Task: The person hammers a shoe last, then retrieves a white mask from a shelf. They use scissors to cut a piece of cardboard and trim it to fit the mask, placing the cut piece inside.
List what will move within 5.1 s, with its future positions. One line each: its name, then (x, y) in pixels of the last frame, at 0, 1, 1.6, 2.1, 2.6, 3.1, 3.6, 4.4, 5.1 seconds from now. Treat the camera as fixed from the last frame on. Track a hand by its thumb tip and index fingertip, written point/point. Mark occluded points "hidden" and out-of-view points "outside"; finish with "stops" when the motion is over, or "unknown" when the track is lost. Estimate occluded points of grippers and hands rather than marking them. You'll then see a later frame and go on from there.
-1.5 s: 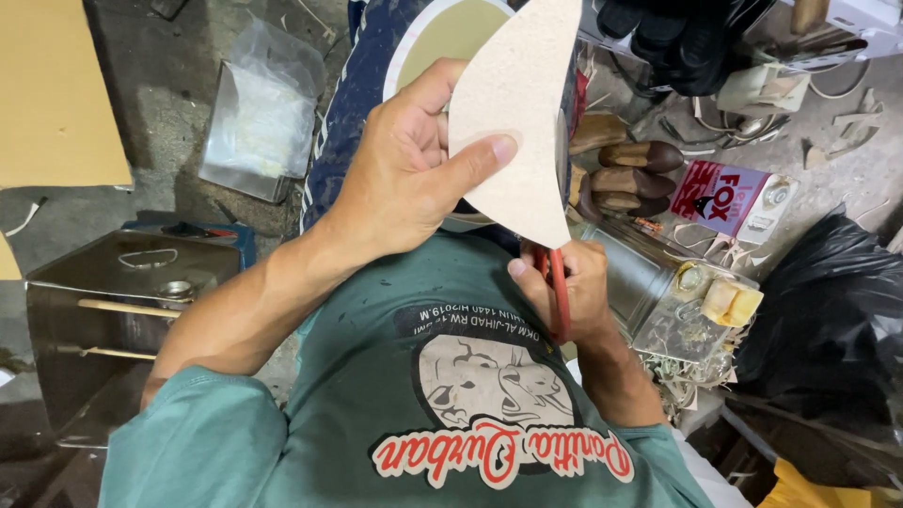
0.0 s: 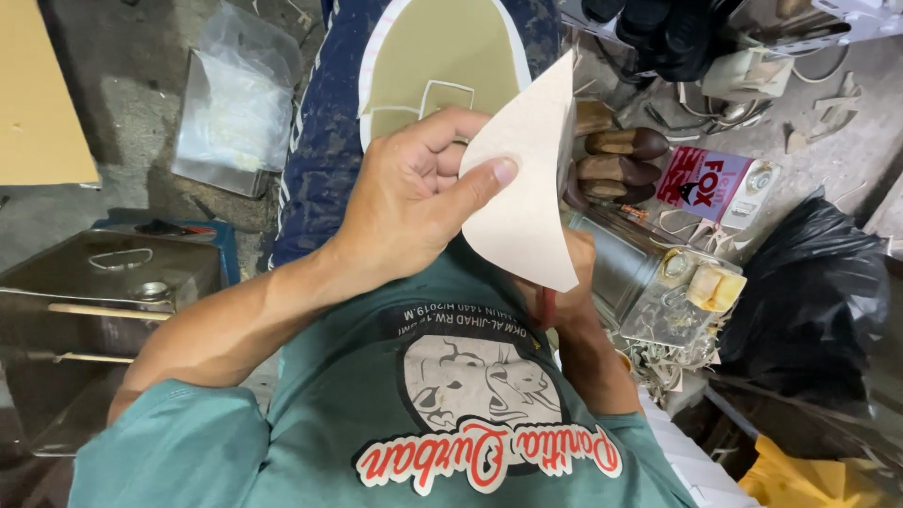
beige cardboard piece with green print: (522, 183) (511, 164) (465, 97) (521, 96) (488, 92) (510, 107) (498, 123) (524, 191) (487, 180)
red-handled scissors: (550, 289) (588, 171) (585, 166) (611, 129) (574, 162) (558, 216) (536, 259) (560, 156) (641, 113)
left hand: (506, 169)/(510, 150) (497, 153)/(492, 140) (457, 75)/(454, 57) (488, 171)/(494, 143) (486, 116)/(472, 39) (506, 133)/(497, 61) (505, 117)/(500, 96) (528, 169)/(524, 150) (491, 176)/(523, 127)
right hand: (504, 258)/(531, 268) (540, 209)/(550, 214) (516, 203)/(543, 172) (522, 191)/(525, 168) (531, 215)/(516, 218) (510, 236)/(520, 237) (496, 238)/(502, 228) (517, 229)/(517, 234) (557, 163)/(559, 164)

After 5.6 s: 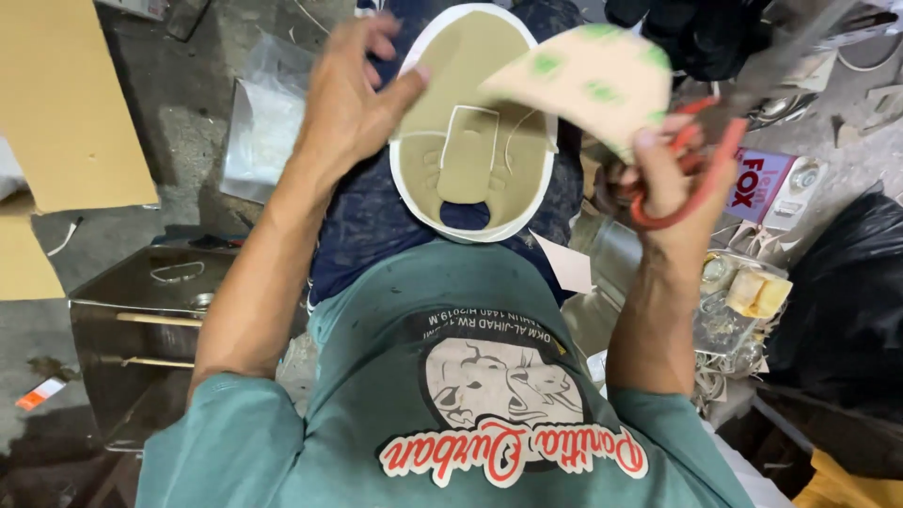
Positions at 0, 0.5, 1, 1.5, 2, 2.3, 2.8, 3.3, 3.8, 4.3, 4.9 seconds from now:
beige cardboard piece with green print: (593, 82) (484, 45) (472, 57) (470, 71) (473, 77) (474, 82) (477, 90) (489, 106) (488, 108) (483, 101) (567, 63)
red-handled scissors: (727, 106) (610, 115) (557, 177) (558, 186) (561, 184) (559, 185) (561, 190) (566, 189) (566, 189) (614, 159) (689, 109)
white mask-like shoe upper with tan lining: (473, 124) (473, 124) (473, 124) (473, 124) (473, 124) (473, 124) (473, 124) (473, 124) (473, 124) (473, 124) (494, 120)
left hand: (418, 66)/(397, 19) (539, 78)/(540, 80) (521, 78)/(512, 85) (523, 95)/(511, 111) (527, 101)/(515, 120) (528, 106)/(517, 108) (531, 122)/(514, 131) (536, 140)/(528, 150) (533, 150)/(509, 155) (528, 144)/(528, 135) (437, 82)/(424, 73)
right hand: (640, 136)/(647, 131) (553, 158)/(547, 159) (518, 222)/(513, 215) (516, 224)/(529, 238) (519, 227)/(515, 216) (519, 222)/(528, 239) (522, 224)/(535, 235) (529, 226)/(546, 235) (529, 226)/(544, 241) (559, 201)/(564, 209) (614, 127)/(614, 126)

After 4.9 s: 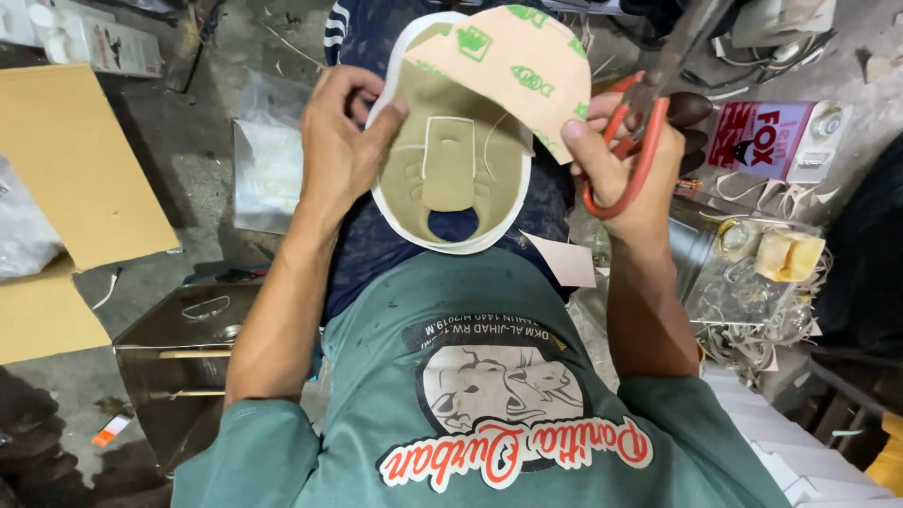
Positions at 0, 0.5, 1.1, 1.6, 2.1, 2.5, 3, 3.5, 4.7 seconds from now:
beige cardboard piece with green print: (516, 68) (620, 56) (508, 75) (512, 73) (521, 66) (512, 76) (512, 79) (472, 62) (342, 41)
red-handled scissors: (646, 93) (793, 73) (608, 62) (609, 65) (674, 80) (612, 82) (586, 91) (604, 90) (514, 168)
white mask-like shoe upper with tan lining: (451, 137) (501, 150) (507, 122) (511, 110) (520, 110) (513, 117) (509, 123) (452, 182) (452, 182)
left hand: (398, 107)/(383, 100) (438, 106)/(458, 68) (433, 52)/(467, 52) (476, 98)/(482, 57) (477, 77)/(480, 51) (480, 93)/(468, 33) (475, 100)/(468, 37) (508, 111)/(514, 106) (409, 60)/(377, 165)
right hand: (574, 122)/(576, 121) (677, 111)/(757, 64) (558, 88)/(572, 91) (560, 95)/(577, 97) (629, 69)/(629, 95) (555, 102)/(591, 114) (556, 110)/(584, 108) (542, 146)/(546, 155) (483, 221)/(485, 213)

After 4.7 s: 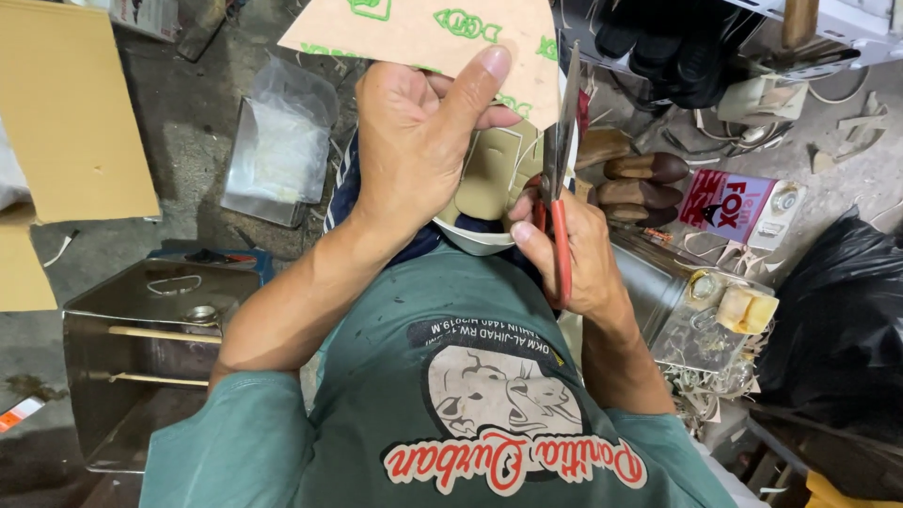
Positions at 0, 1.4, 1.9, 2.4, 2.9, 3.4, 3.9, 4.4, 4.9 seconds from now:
beige cardboard piece with green print: (451, 25) (469, 66) (484, 94) (497, 136) (497, 168) (500, 169) (500, 170) (501, 175) (505, 190)
red-handled scissors: (553, 181) (566, 199) (574, 201) (618, 181) (572, 203) (552, 209) (553, 210) (554, 216) (557, 221)
left hand: (509, 55)/(449, 148) (526, 103)/(470, 170) (534, 134)/(458, 196) (528, 184)/(538, 158) (510, 142)/(517, 144) (515, 140)/(510, 158) (517, 139)/(509, 158) (520, 145)/(502, 168) (525, 163)/(493, 184)
right hand: (517, 225)/(516, 219) (523, 230)/(538, 248) (531, 232)/(549, 255) (559, 214)/(568, 223) (539, 239)/(529, 248) (521, 247)/(541, 251) (523, 248)/(537, 256) (525, 251)/(533, 259) (527, 257)/(539, 265)

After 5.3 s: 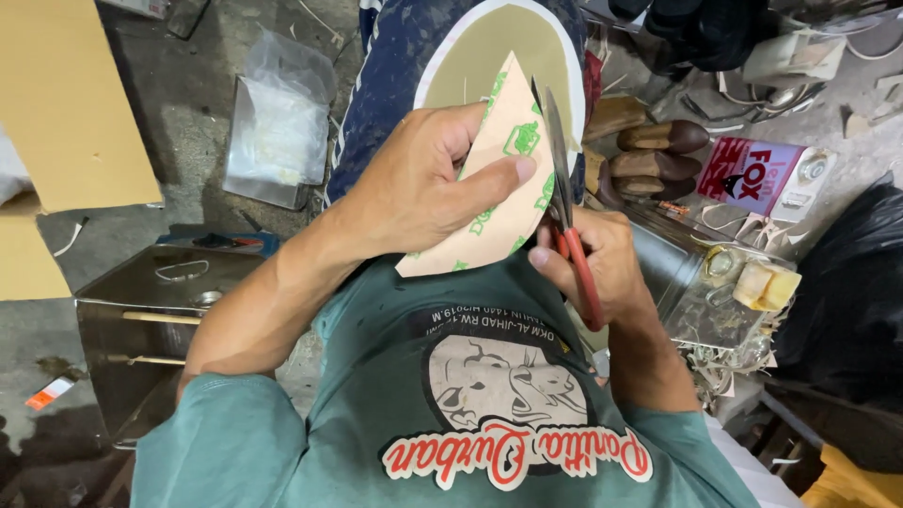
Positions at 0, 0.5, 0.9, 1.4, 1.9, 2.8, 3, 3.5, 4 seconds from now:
beige cardboard piece with green print: (501, 186) (505, 204) (506, 214) (621, 82) (725, 80) (659, 71) (642, 52) (558, 85) (570, 81)
red-handled scissors: (563, 212) (561, 213) (562, 210) (694, 150) (775, 148) (799, 96) (781, 75) (646, 82) (639, 76)
white mask-like shoe upper with tan lining: (491, 96) (491, 96) (491, 96) (491, 96) (506, 116) (544, 121) (550, 126) (555, 127) (574, 115)
left hand: (524, 160)/(495, 181) (524, 181)/(482, 192) (528, 201)/(501, 206) (518, 76)/(511, 45) (458, 114)/(433, 50) (483, 104)/(497, 53) (489, 111)/(506, 57) (494, 120)/(517, 73) (546, 88)/(554, 69)
right hand: (531, 249)/(549, 258) (529, 243)/(548, 249) (531, 240)/(557, 248) (603, 162)/(625, 131) (705, 138)/(713, 149) (705, 100)/(703, 120) (686, 82)/(698, 87) (595, 101)/(608, 102) (597, 106)/(615, 101)

